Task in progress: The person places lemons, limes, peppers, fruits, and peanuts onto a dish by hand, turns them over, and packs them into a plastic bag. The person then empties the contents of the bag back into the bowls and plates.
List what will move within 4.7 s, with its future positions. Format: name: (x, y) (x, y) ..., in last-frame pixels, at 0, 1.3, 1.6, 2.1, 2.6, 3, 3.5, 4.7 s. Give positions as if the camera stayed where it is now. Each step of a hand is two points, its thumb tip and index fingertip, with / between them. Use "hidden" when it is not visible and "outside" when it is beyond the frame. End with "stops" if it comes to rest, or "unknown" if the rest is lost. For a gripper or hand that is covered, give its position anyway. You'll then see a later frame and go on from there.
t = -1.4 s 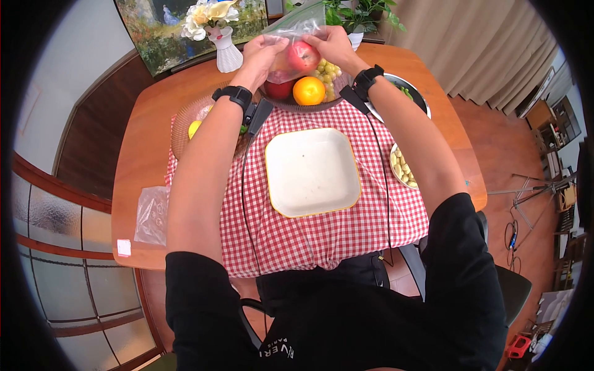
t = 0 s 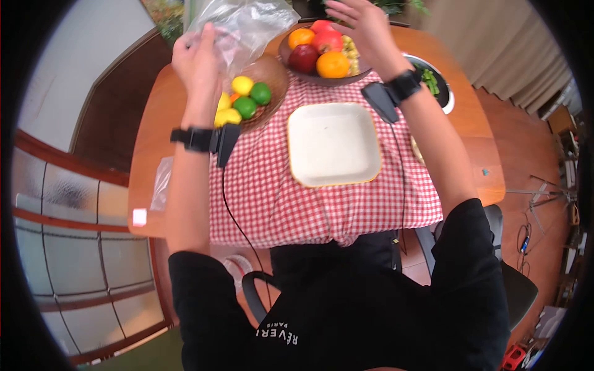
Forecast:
clear zip plastic bag: (243, 30) (202, 173) (214, 173) (224, 169) stops
green lime: (244, 108) (244, 108) (244, 108) (245, 105) (243, 107) (240, 102) (327, 124) (341, 144)
yellow lemon: (227, 119) (227, 119) (227, 119) (225, 124) (229, 128) (224, 122) (305, 140) (317, 137)
yellow lemon: (222, 102) (222, 102) (222, 102) (226, 92) (228, 91) (224, 87) (317, 93) (332, 118)
left hand: (209, 29)/(204, 31) (219, 181)/(214, 182) (223, 154)/(215, 146) (252, 117)/(238, 96) (249, 122)/(237, 98) (244, 114)/(233, 94) (324, 141)/(324, 108) (323, 158)/(329, 143)
right hand: (345, 1)/outside (401, 111)/(395, 105) (399, 107)/(391, 102) (400, 104)/(392, 98) (400, 105)/(392, 100) (401, 105)/(393, 100) (399, 104)/(391, 100) (344, 150)/(337, 131)

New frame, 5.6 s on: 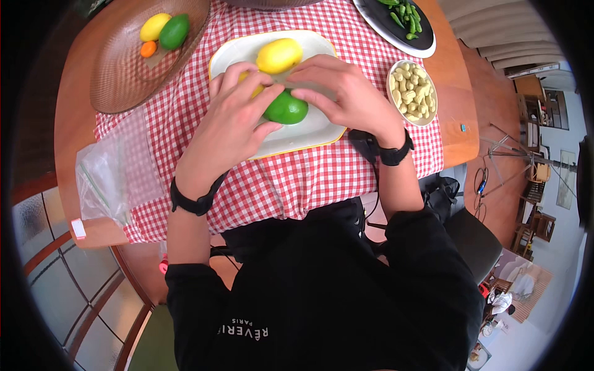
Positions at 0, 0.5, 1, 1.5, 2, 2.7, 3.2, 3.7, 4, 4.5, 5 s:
green lime: (286, 107) (284, 102) (283, 104) (291, 98) (287, 103) (291, 103) (294, 99) (301, 91) (305, 85) (302, 92) (311, 86)
yellow lemon: (251, 85) (248, 78) (250, 80) (243, 78) (247, 85) (247, 84) (246, 86) (257, 96) (258, 93) (253, 90) (251, 88)
left hand: (273, 125)/(279, 91) (270, 121)/(278, 88) (272, 123)/(280, 88) (266, 112)/(276, 83) (265, 120)/(281, 89) (262, 121)/(265, 95) (242, 111)/(250, 73) (252, 114)/(258, 88) (247, 107)/(256, 89) (247, 103)/(248, 75) (243, 105)/(245, 69)
right hand: (297, 107)/(287, 78) (299, 114)/(286, 77) (295, 118)/(287, 83) (301, 115)/(294, 81) (294, 122)/(289, 81) (299, 115)/(288, 80) (304, 118)/(286, 86) (302, 106)/(305, 71) (310, 100)/(308, 69) (311, 107)/(309, 76) (322, 105)/(299, 64)

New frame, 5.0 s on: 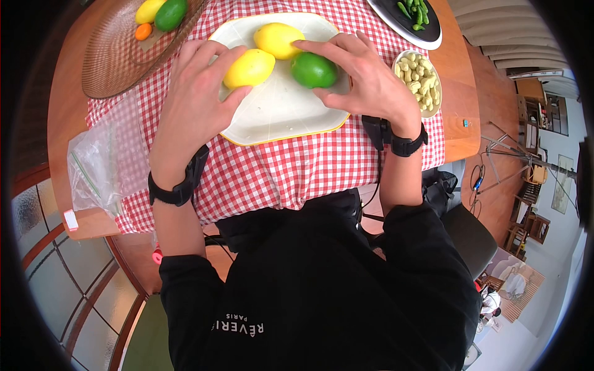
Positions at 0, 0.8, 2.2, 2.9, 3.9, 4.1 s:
clear zip plastic bag: (115, 152) (115, 152) (110, 159) (144, 150) (155, 143) (154, 142)
green lime: (314, 70) (325, 66) (373, 36) (335, 64) (367, 50) (345, 65)
left hand: (240, 88)/(244, 50) (242, 87)/(246, 49) (145, 170)/(127, 163) (162, 187)/(136, 163) (167, 184)/(148, 161) (166, 182)/(147, 161)
right hand: (324, 90)/(301, 46) (334, 83)/(329, 46) (360, 73)/(386, 30) (340, 89)/(355, 49) (353, 95)/(384, 54) (340, 104)/(364, 63)

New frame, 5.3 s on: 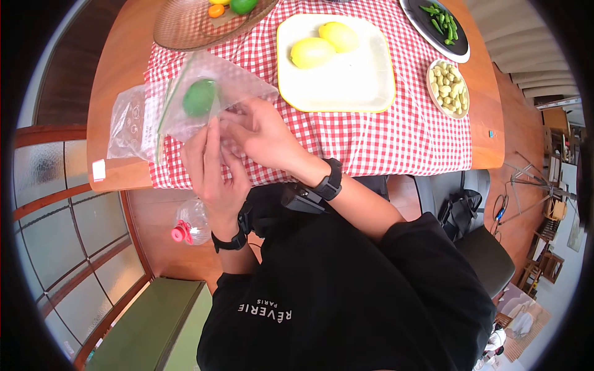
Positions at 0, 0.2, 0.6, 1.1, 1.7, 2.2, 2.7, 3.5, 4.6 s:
clear zip plastic bag: (212, 100) (215, 99) (218, 93) (224, 98) stops
green lime: (200, 97) (203, 94) (207, 73) (210, 73) stops
yellow lemon: (313, 53) (313, 53) (313, 53) (313, 53) (319, 51) (333, 66) (335, 70) (339, 73) (336, 69)
left hand: (220, 148)/(215, 116) (222, 150)/(217, 119) (221, 149)/(215, 120) (242, 144)/(248, 127) (318, 66)/(325, 38) (334, 80)/(337, 48) (336, 80)/(348, 50) (332, 86)/(343, 57) (337, 82)/(344, 52)
right hand: (220, 124)/(215, 106) (226, 126)/(213, 115) (232, 139)/(214, 124) (380, 49)/(370, 36) (369, 56)/(368, 36) (354, 82)/(349, 54) (355, 83)/(348, 59) (356, 83)/(350, 58) (362, 70)/(359, 58)

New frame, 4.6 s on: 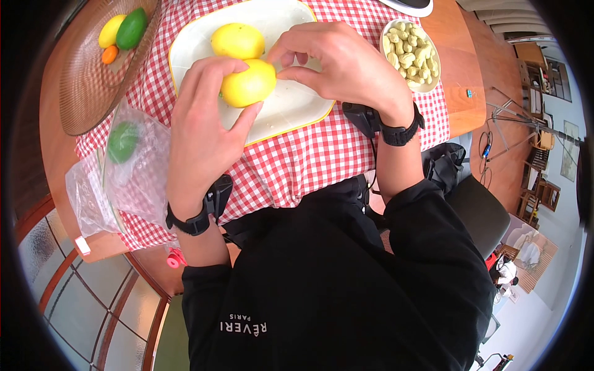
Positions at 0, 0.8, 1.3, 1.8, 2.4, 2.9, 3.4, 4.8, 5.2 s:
yellow lemon: (248, 83) (264, 92) (257, 89) (257, 87) (256, 84) (252, 83) (265, 83) (273, 50) (293, 49)
left hand: (251, 104)/(247, 64) (263, 113)/(261, 70) (257, 109)/(256, 66) (259, 107)/(263, 61) (254, 103)/(245, 67) (259, 96)/(255, 61) (258, 107)/(262, 67) (226, 90)/(216, 73) (163, 212)/(147, 215)
right hand: (283, 74)/(273, 59) (281, 101)/(270, 72) (281, 85)/(276, 66) (271, 96)/(273, 70) (280, 71)/(269, 54) (275, 82)/(271, 52) (273, 103)/(259, 60) (287, 74)/(272, 30) (310, 68)/(317, 11)

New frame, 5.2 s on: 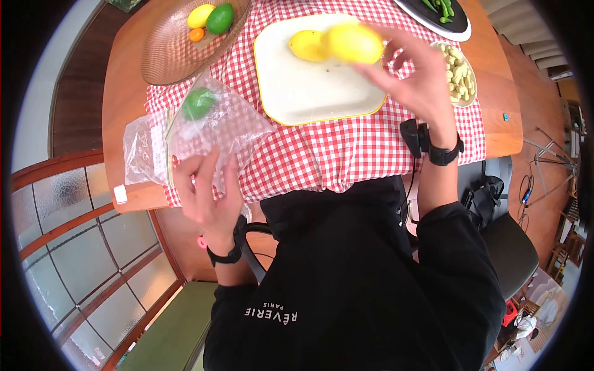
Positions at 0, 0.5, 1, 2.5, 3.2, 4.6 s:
yellow lemon: (354, 44) (353, 69) (214, 143) (203, 143) stops
yellow lemon: (309, 45) (309, 45) (309, 45) (334, 43) (349, 55) (371, 41)
left hand: (225, 156)/(213, 149) (218, 168)/(211, 164) (214, 164)/(202, 152) (297, 136)/(295, 120) (310, 148)/(311, 135) (303, 172)/(302, 164)
right hand: (365, 64)/(370, 23) (346, 94)/(364, 59) (223, 155)/(225, 134) (335, 56)/(335, 27) (333, 58)/(356, 43) (370, 54)/(379, 24)

